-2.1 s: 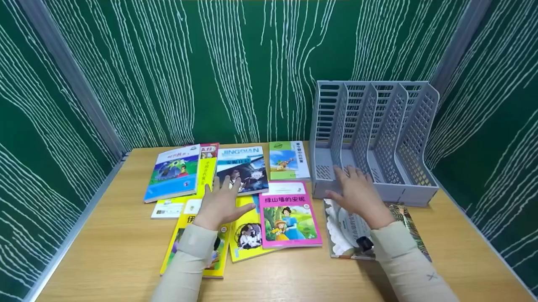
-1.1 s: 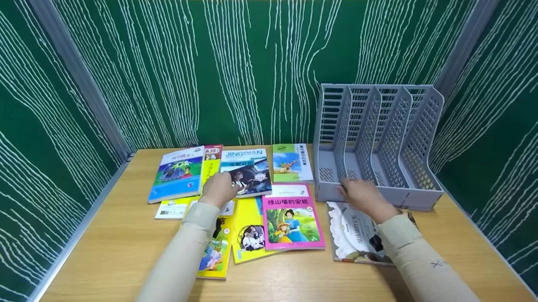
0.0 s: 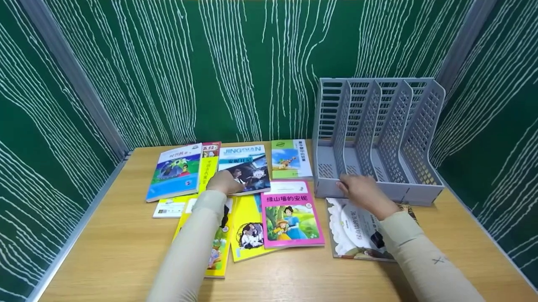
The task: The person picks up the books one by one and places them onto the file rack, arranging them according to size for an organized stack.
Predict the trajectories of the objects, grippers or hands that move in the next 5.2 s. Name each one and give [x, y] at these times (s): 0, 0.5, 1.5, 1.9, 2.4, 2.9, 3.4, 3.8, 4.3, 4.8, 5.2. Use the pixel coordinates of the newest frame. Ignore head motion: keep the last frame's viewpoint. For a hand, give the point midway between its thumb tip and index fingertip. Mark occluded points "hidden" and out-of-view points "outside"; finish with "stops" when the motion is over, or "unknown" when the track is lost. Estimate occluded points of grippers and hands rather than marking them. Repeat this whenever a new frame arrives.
teal and white JINGDIAN book: [244, 169] [245, 168] [246, 166] [246, 162] [243, 151] [244, 143] [244, 143] [249, 144] [267, 147] [287, 157] [299, 165]
left hand: [249, 183] [243, 174] [241, 169] [242, 165] [238, 157] [239, 156] [241, 163] [245, 167] [258, 174] [271, 181] [281, 188]
right hand: [351, 186] [351, 187] [351, 186] [352, 186] [350, 186] [351, 186] [349, 184] [349, 172] [337, 161] [330, 161] [327, 164]

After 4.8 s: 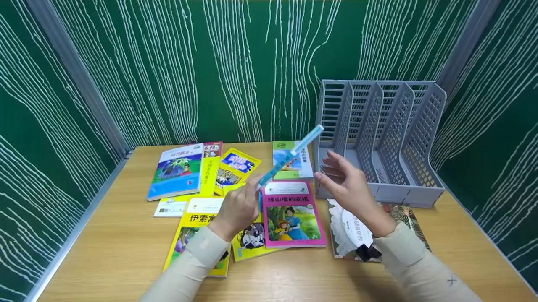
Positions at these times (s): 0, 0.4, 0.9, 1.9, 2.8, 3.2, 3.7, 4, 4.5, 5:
teal and white JINGDIAN book: [288, 158] [301, 166] [308, 167] [317, 164] [353, 146] [361, 139] [362, 133] [354, 135] [343, 139] [335, 141]
left hand: [272, 182] [282, 189] [288, 193] [290, 191] [255, 179] [237, 173] [216, 169] [201, 170] [177, 174] [170, 184]
right hand: [332, 162] [329, 165] [331, 164] [346, 161] [382, 149] [386, 145] [382, 140] [371, 143] [359, 145] [349, 147]

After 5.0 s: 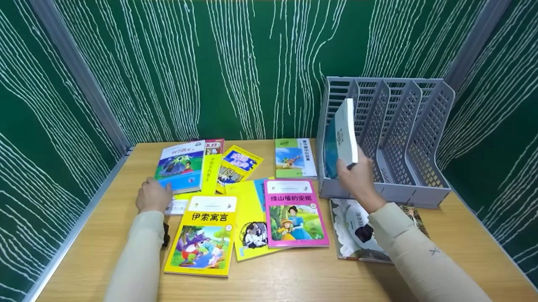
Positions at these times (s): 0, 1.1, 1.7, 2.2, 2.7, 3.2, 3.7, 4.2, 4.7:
teal and white JINGDIAN book: [340, 139] [334, 136] [332, 133] [331, 132] [332, 131] stops
blue and white illustrated book: [180, 169] [180, 168] [180, 168] [183, 168] [185, 166] [185, 163] [197, 158] [203, 153] [210, 151]
left hand: [171, 182] [173, 181] [174, 180] [177, 177] [173, 174] [178, 170] [189, 165] [194, 163] [202, 164]
right hand: [354, 146] [346, 135] [343, 131] [341, 130] [340, 131] [341, 131] [337, 130] [346, 123] [349, 122]

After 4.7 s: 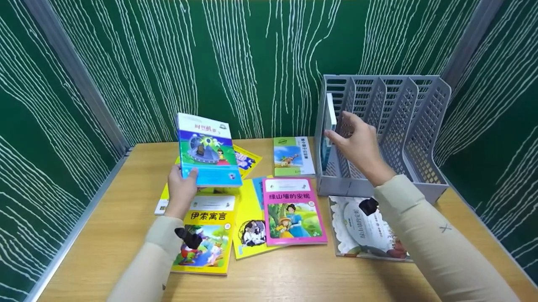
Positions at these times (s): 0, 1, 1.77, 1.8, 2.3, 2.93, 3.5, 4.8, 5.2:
blue and white illustrated book: [208, 151] [230, 145] [259, 148] [261, 148] [280, 159] [292, 162] [299, 162] [317, 148] [334, 136]
left hand: [201, 163] [227, 167] [252, 174] [253, 175] [268, 186] [275, 189] [281, 193] [268, 183] [256, 178]
right hand: [346, 120] [333, 140] [316, 153] [315, 153] [305, 156] [307, 157] [318, 154] [347, 145] [362, 140]

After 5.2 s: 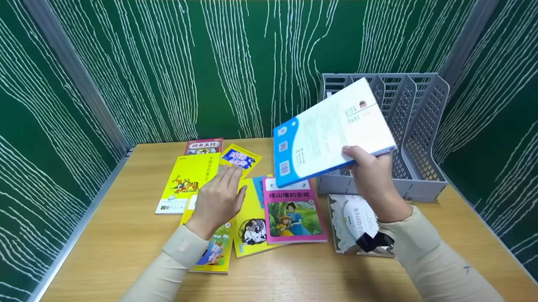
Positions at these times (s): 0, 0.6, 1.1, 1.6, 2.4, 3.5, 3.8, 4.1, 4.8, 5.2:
blue and white illustrated book: [333, 134] [358, 121] [377, 111] [389, 106] [374, 110] [347, 132] [340, 134] stops
left hand: [256, 176] [239, 168] [234, 168] [237, 175] [259, 193] [256, 196] [262, 196] [268, 196] [292, 195] [303, 197]
right hand: [361, 137] [386, 130] [400, 125] [410, 121] [388, 126] [360, 138] [354, 139] [350, 140] [349, 139] [356, 148]

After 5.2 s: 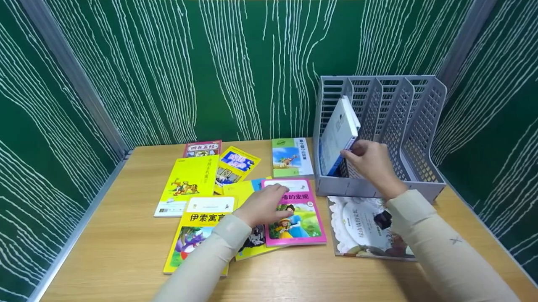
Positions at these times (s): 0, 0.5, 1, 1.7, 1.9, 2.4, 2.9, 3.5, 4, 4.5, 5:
picture book with white lace oval cover: [380, 228] [380, 228] [380, 228] [380, 228] [380, 228] [381, 227] [383, 229] [377, 228] [352, 217] [328, 209] [316, 203]
left hand: [302, 199] [317, 204] [333, 213] [353, 237] [355, 241] [352, 244] [355, 237] [362, 222] [334, 209] [309, 204] [297, 200]
right hand: [355, 150] [369, 161] [373, 172] [376, 182] [378, 182] [375, 180] [378, 183] [375, 181] [373, 180] [375, 175] [344, 175]

